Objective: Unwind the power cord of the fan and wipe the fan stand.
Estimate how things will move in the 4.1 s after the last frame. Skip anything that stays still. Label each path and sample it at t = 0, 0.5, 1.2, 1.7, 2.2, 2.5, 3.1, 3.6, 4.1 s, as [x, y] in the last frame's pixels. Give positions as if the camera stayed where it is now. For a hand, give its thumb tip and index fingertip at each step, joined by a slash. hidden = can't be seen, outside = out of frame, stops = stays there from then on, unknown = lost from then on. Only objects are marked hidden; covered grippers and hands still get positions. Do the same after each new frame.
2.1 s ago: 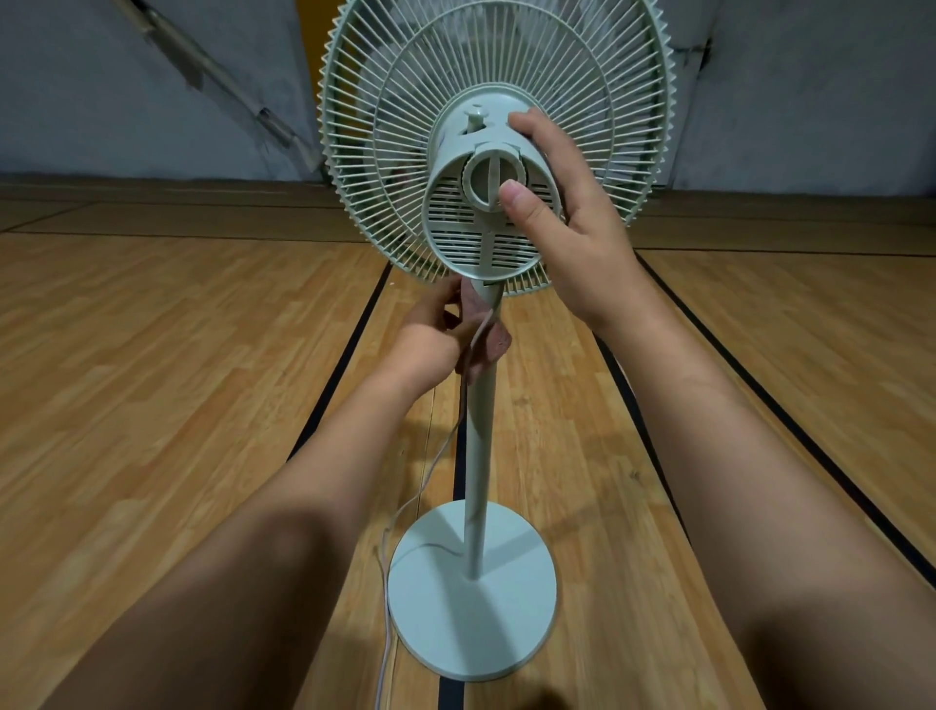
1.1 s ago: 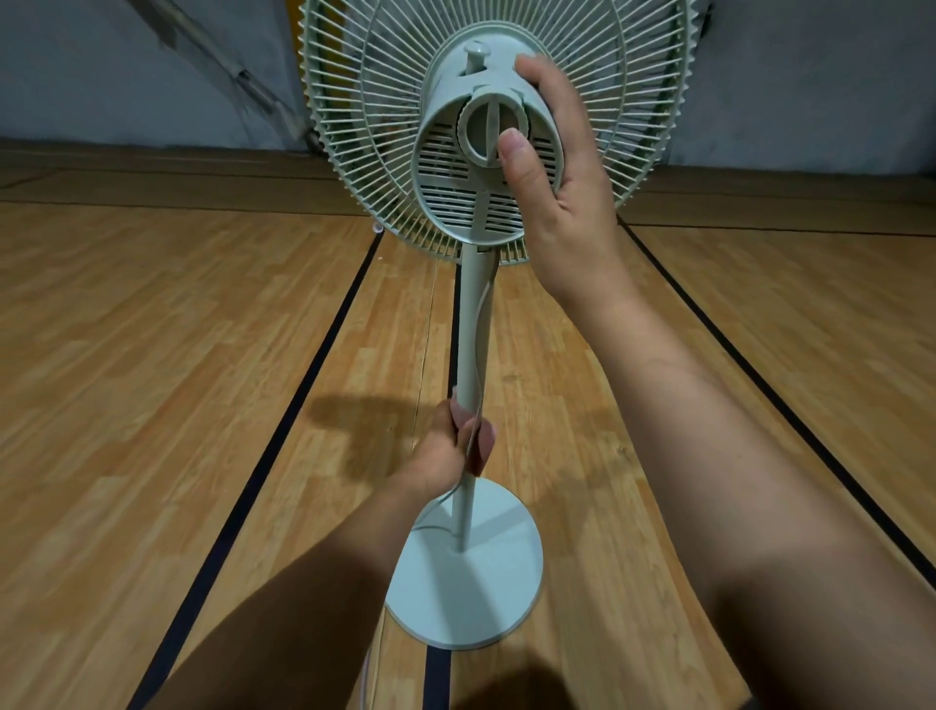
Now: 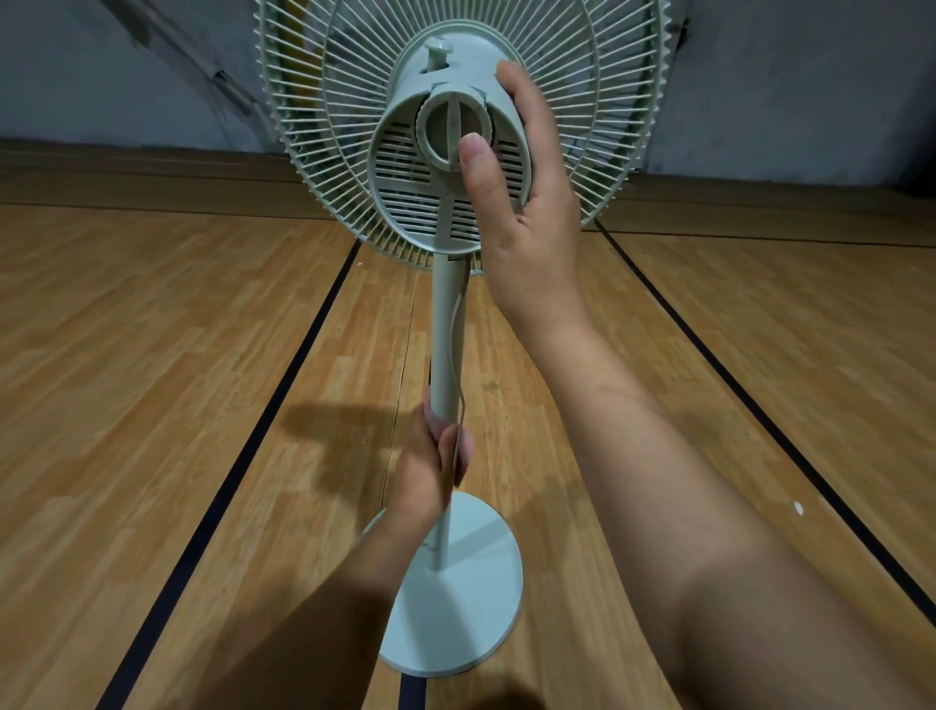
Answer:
white pedestal fan: [449, 290] [443, 294] [450, 295] [446, 299] [445, 294] [441, 291] [417, 266] stops
pink cloth: [452, 439] [443, 485] [449, 383] [438, 488] [398, 526] [338, 364] [394, 365] [423, 371] [434, 365]
left hand: [457, 416]/[454, 457] [448, 460]/[437, 459] [445, 374]/[432, 343] [447, 487]/[443, 495] [404, 479]/[401, 508] [326, 359]/[334, 366] [359, 355]/[378, 338] [391, 380]/[395, 347] [381, 260]/[401, 282]
right hand: [467, 152]/[503, 96] [462, 177]/[513, 143] [469, 180]/[514, 152] [456, 190]/[505, 155] [453, 193]/[500, 148] [465, 201]/[508, 153] [444, 293]/[456, 313] [440, 351]/[436, 335] [484, 323]/[485, 353]

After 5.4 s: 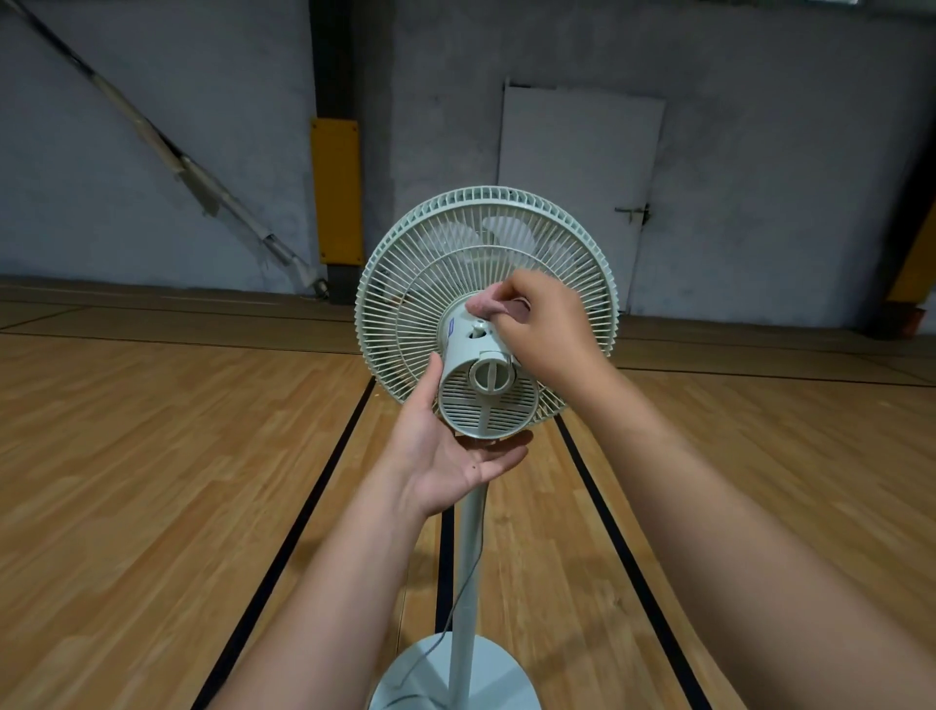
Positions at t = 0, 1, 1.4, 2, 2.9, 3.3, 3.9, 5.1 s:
pink cloth: [490, 305] [500, 337] [505, 351] [521, 359] [528, 382] [525, 375] [525, 434] [542, 482]
left hand: [444, 353]/[503, 384] [454, 351]/[495, 366] [452, 350]/[495, 367] [462, 346]/[463, 358] [470, 356]/[467, 367] [469, 354]/[462, 365] [463, 360]/[477, 375] [488, 400]/[474, 398]
right hand: [489, 307]/[489, 310] [482, 311]/[483, 302] [491, 328]/[488, 311] [512, 321]/[511, 323] [529, 348]/[526, 346] [530, 341]/[522, 341] [534, 385]/[523, 384] [552, 450]/[521, 440]

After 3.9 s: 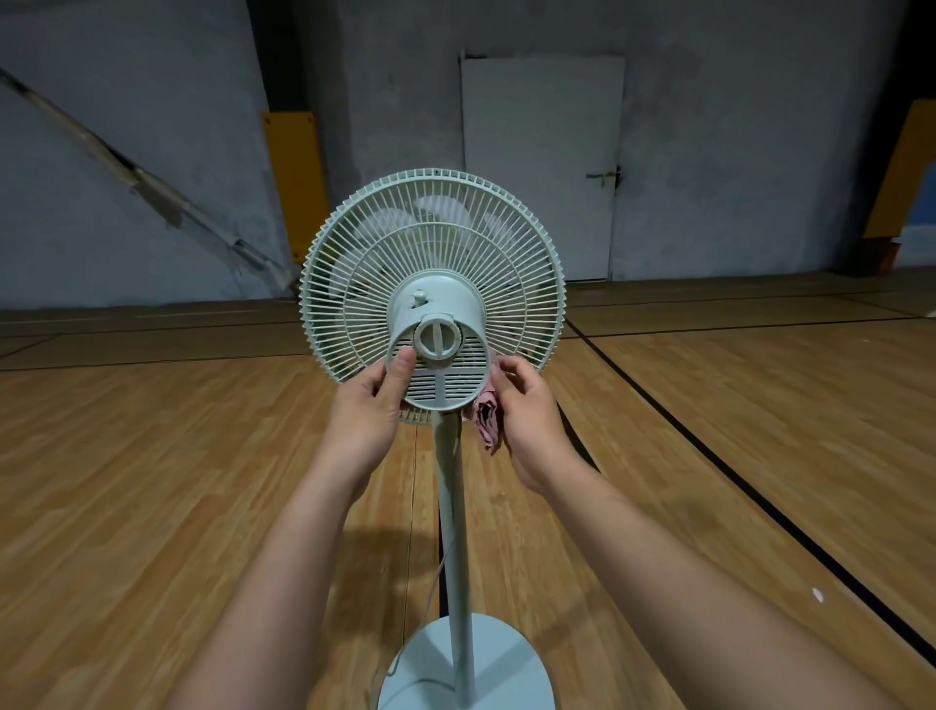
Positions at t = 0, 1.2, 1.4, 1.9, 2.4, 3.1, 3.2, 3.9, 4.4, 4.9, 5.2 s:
pink cloth: [487, 414] [508, 461] [492, 479] [442, 493] [421, 479] [378, 262] [386, 252] [386, 329] [392, 294] [381, 364] [369, 317]
left hand: [407, 346]/[428, 359] [438, 384]/[430, 383] [447, 430]/[433, 450] [401, 455]/[417, 462] [399, 478]/[405, 465] [374, 285]/[399, 267] [387, 275]/[407, 260] [400, 354]/[398, 306] [407, 307]/[428, 286] [396, 384]/[383, 336] [385, 332]/[395, 317]
right hand: [491, 363]/[481, 363] [514, 427]/[484, 420] [492, 443]/[473, 446] [465, 495]/[473, 499] [464, 476]/[469, 479] [452, 362]/[458, 304] [452, 368]/[455, 308] [470, 371]/[473, 313] [461, 381]/[464, 321] [471, 386]/[472, 329] [463, 384]/[465, 328]

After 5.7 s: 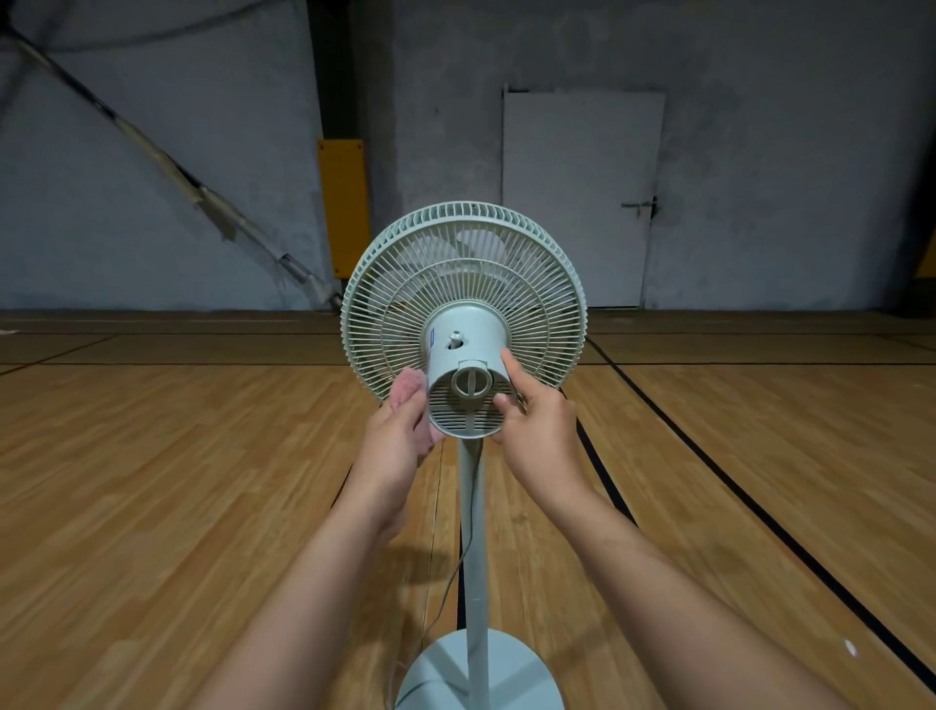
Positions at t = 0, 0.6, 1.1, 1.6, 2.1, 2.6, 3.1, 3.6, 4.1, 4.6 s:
white pedestal fan: [471, 452] [469, 453] [467, 457] [470, 454] [466, 434] [470, 455] stops
pink cloth: [412, 398] [405, 369] [412, 431] [427, 437] [443, 454] [418, 486] [461, 567] [468, 580] [530, 597] [535, 651]
left hand: [426, 388]/[445, 374] [408, 364]/[444, 357] [407, 409]/[432, 396] [418, 413]/[439, 397] [432, 438]/[466, 435] [414, 463]/[417, 463] [464, 548]/[471, 541] [463, 559]/[458, 548] [483, 532]/[438, 520] [490, 502]/[477, 506]
right hand: [501, 401]/[505, 353] [489, 401]/[498, 356] [491, 400]/[500, 356] [493, 392]/[504, 348] [497, 392]/[502, 346] [511, 413]/[518, 371] [484, 534]/[480, 524] [498, 586]/[507, 585] [534, 587]/[526, 582] [530, 636]/[534, 635]

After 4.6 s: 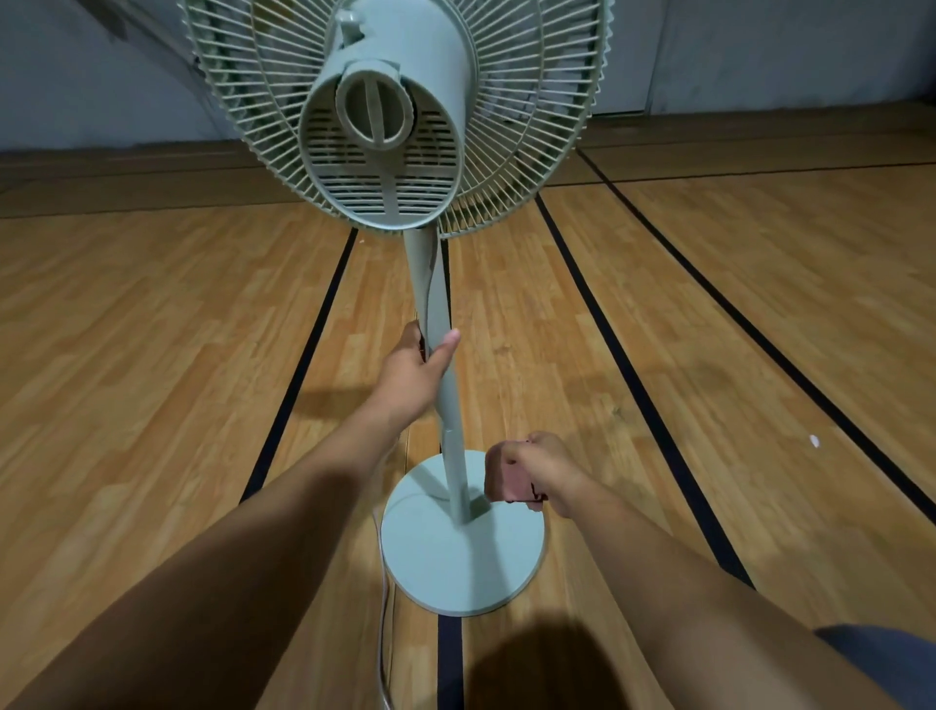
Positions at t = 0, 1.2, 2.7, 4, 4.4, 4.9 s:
white pedestal fan: [426, 271] [399, 246] [399, 282] [365, 294] [364, 299] [359, 299]
pink cloth: [512, 474] [505, 456] [449, 502] [440, 486] [472, 555] [460, 524]
left hand: [454, 327]/[441, 334] [433, 292]/[431, 314] [432, 337]/[432, 350] [402, 336]/[405, 351] stops
right hand: [507, 461]/[512, 460] [513, 446]/[523, 447] [450, 494]/[451, 494] [440, 485]/[439, 453] [470, 558]/[458, 531] [457, 518]/[448, 493]

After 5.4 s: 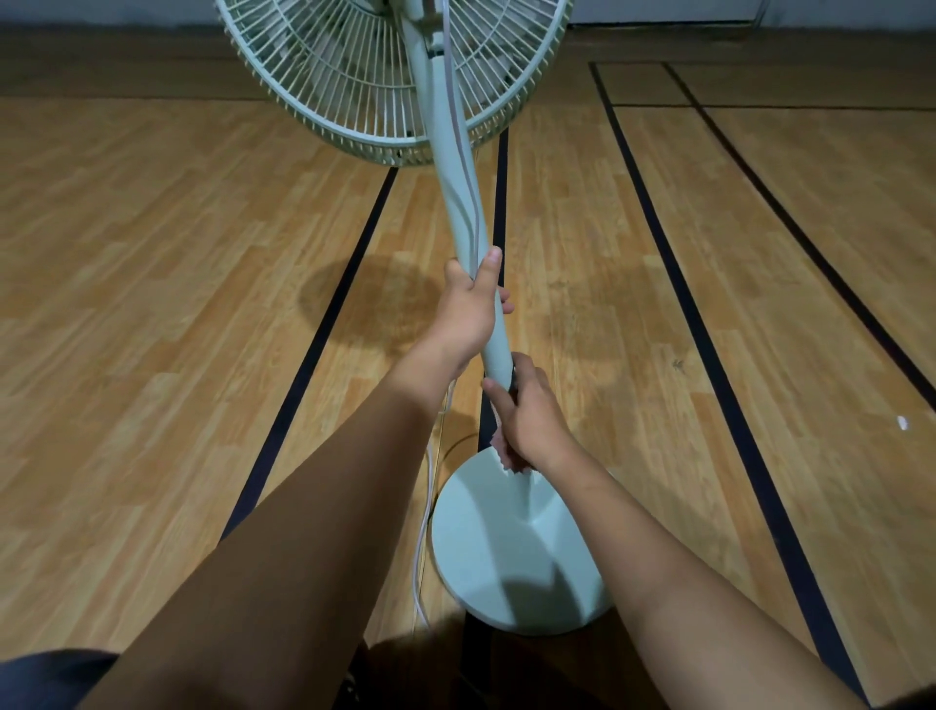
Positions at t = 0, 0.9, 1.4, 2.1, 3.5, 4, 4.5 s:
white pedestal fan: [458, 176] [481, 173] [484, 169] [455, 173] [503, 182] [497, 180] [517, 178]
pink cloth: [507, 448] [534, 445] [506, 439] [480, 456] [533, 486] [523, 406] [533, 445]
left hand: [492, 245]/[482, 264] [533, 442]/[505, 438] [502, 440]/[499, 451] [452, 439]/[453, 444] [519, 473]/[519, 496] [512, 387]/[525, 371] [531, 443]/[545, 455]
right hand: [489, 376]/[499, 371] [504, 369]/[514, 369] [498, 375]/[510, 374] [462, 313]/[473, 297] [496, 314]/[512, 308] [490, 304]/[512, 300] [504, 299]/[521, 296]

